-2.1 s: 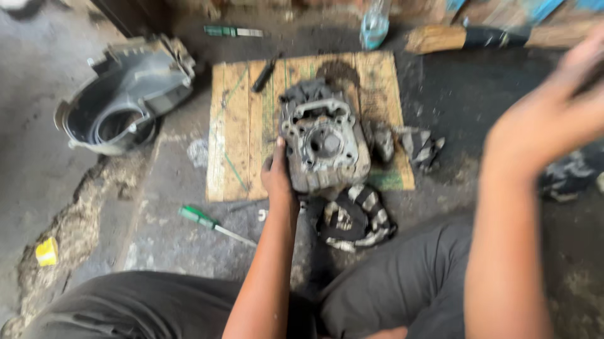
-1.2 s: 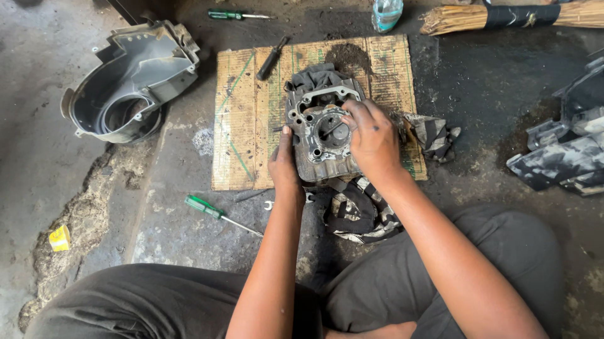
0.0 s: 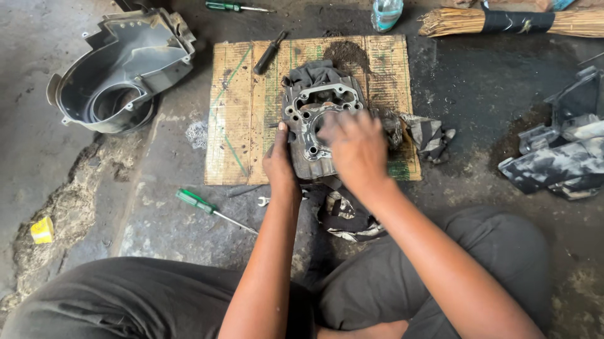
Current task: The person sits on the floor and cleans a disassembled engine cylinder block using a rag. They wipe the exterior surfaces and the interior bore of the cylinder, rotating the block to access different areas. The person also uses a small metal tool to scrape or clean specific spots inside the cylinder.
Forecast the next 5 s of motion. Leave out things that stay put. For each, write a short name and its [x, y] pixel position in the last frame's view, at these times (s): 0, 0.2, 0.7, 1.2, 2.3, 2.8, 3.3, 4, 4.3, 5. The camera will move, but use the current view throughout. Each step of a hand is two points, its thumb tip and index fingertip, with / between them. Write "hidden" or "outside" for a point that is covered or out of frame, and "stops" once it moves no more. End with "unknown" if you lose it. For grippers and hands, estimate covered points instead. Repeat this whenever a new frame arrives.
grey metal engine cylinder head: [323, 130] [320, 130] [323, 128] [323, 129] [325, 132] [326, 132] [330, 131] [333, 129] [325, 130] [336, 154]
left hand: [280, 127]/[292, 132] [280, 126]/[291, 132] [282, 125]/[294, 134] [279, 127]/[283, 135] [283, 131]/[274, 137] [282, 129]/[285, 139] [278, 131]/[283, 133] [302, 151]/[286, 143] [295, 145]/[283, 132] [304, 180]/[297, 145]
right hand: [321, 131]/[327, 110] [304, 148]/[320, 115] [331, 137]/[333, 123] [323, 143]/[325, 128] [334, 143]/[353, 114] [337, 140]/[354, 112] [349, 131]/[358, 110] [474, 70]/[474, 70] [370, 119]/[371, 124] [350, 162]/[361, 159]

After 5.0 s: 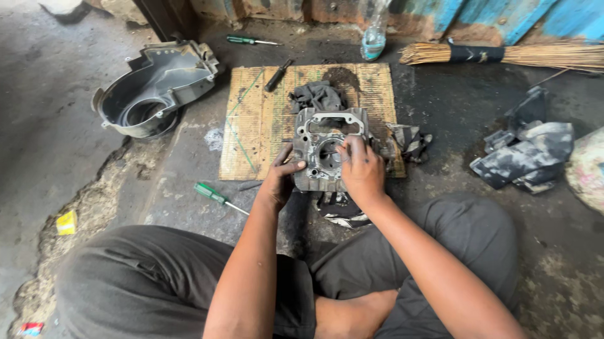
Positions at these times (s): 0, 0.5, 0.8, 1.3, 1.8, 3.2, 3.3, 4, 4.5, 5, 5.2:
grey metal engine cylinder head: [328, 149] [324, 139] [322, 135] [318, 132] [319, 133] [325, 138] [326, 137] [325, 133] [317, 117] [314, 128] [317, 129]
thin steel engine valve: [334, 153] hidden hidden hidden hidden [334, 130] [334, 137] [345, 125] [323, 129] hidden hidden
left hand: [301, 166]/[296, 143] [300, 155]/[296, 138] [299, 145]/[295, 135] [297, 142]/[282, 140] [297, 139]/[294, 139] [302, 152]/[300, 142] [305, 154]/[300, 140] [303, 151]/[296, 140] [312, 146]/[313, 124] [248, 168]/[247, 171] [244, 168]/[242, 173]
right hand: [338, 147]/[347, 145] [321, 152]/[331, 122] [328, 135]/[336, 106] [318, 133]/[324, 116] [330, 129]/[337, 111] [353, 121]/[351, 119] [350, 131]/[345, 124] [355, 119]/[356, 116] [332, 128]/[335, 106] [332, 133]/[334, 117] [337, 133]/[338, 117]

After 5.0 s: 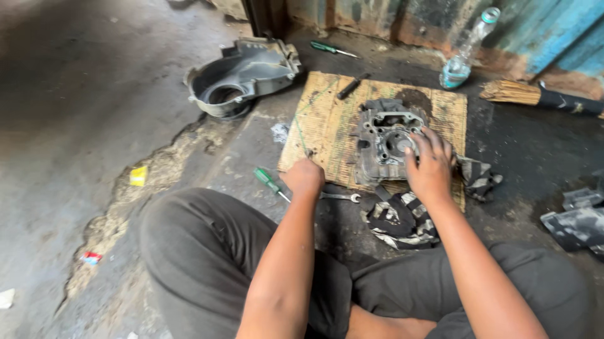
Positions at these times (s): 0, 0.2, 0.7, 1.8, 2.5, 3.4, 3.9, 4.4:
grey metal engine cylinder head: [391, 143] [393, 145] [392, 142] [395, 146] [401, 149] [406, 147] [410, 148] [411, 144]
left hand: [314, 166]/[311, 168] [310, 165]/[305, 170] [290, 160]/[285, 160] [350, 139]/[338, 138] [385, 153]/[388, 157] [414, 159]/[409, 143] [419, 163]/[413, 142] [416, 162]/[410, 131]
right hand: [407, 152]/[413, 137] [412, 153]/[418, 138] [413, 153]/[416, 137] [399, 163]/[402, 151] [420, 161]/[420, 148] [457, 166]/[442, 172] [457, 158]/[436, 151] [451, 151]/[428, 149]

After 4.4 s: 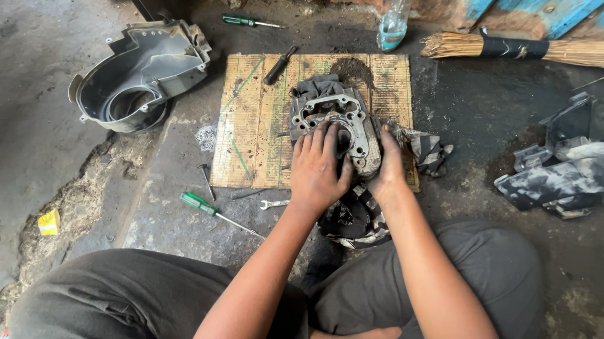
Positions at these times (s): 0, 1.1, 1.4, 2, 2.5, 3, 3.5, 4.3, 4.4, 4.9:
left hand: [347, 160]/[333, 124] [339, 157]/[322, 118] [336, 155]/[321, 118] [347, 155]/[338, 135] [341, 154]/[321, 111] [340, 155]/[322, 113] [343, 156]/[338, 133] [347, 158]/[335, 118] [348, 158]/[342, 125] [348, 154]/[329, 112]
right hand: [386, 129]/[362, 129] [388, 125]/[368, 124] [385, 119]/[364, 121] [389, 126]/[362, 124] [390, 126]/[381, 128] [386, 124]/[366, 124] [388, 128]/[363, 127] [388, 127]/[363, 126] stops

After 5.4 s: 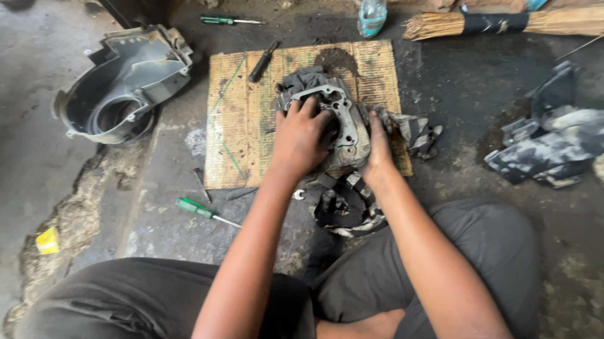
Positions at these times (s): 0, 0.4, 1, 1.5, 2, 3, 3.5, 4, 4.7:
grey metal engine cylinder head: [332, 126] [326, 126] [321, 129] [326, 126] [326, 126] [326, 124] [325, 126] [326, 128] [317, 126]
dark steel engine valve: [317, 123] [308, 119] [295, 113] hidden hidden hidden hidden hidden hidden
left hand: [325, 140]/[327, 117] [319, 141]/[321, 114] [276, 120]/[275, 99] [306, 126]/[299, 100] [309, 118]/[301, 100] [355, 124]/[315, 71] [313, 59]/[264, 25] [353, 27]/outside [251, 4]/outside
right hand: [373, 112]/[348, 114] [372, 111]/[354, 116] [368, 111]/[356, 119] [369, 108]/[353, 116] [369, 109]/[359, 117] [372, 113]/[352, 116] [366, 115]/[350, 119] [368, 123]/[350, 124] [370, 117]/[352, 119]

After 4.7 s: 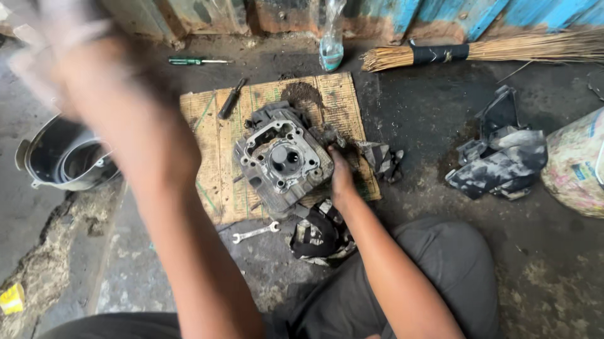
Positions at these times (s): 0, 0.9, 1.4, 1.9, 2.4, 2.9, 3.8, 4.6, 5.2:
grey metal engine cylinder head: [283, 162] [286, 169] [286, 171] [285, 170] [282, 172] [282, 171] [282, 173] [286, 170] [282, 175]
left hand: [192, 76]/[177, 30] [305, 214]/[274, 159] [287, 223]/[281, 169] [287, 220]/[279, 168] [287, 223]/[270, 161] [284, 220]/[279, 165] [292, 223]/[271, 163] [281, 185]/[276, 167] [180, 135]/[181, 136]
right hand: [331, 151]/[316, 153] [331, 157]/[314, 159] [330, 167]/[311, 165] [325, 168]/[304, 164] [328, 164]/[306, 162] [330, 163]/[313, 161] [327, 159]/[309, 158] [328, 154]/[307, 155] [329, 155]/[314, 157]

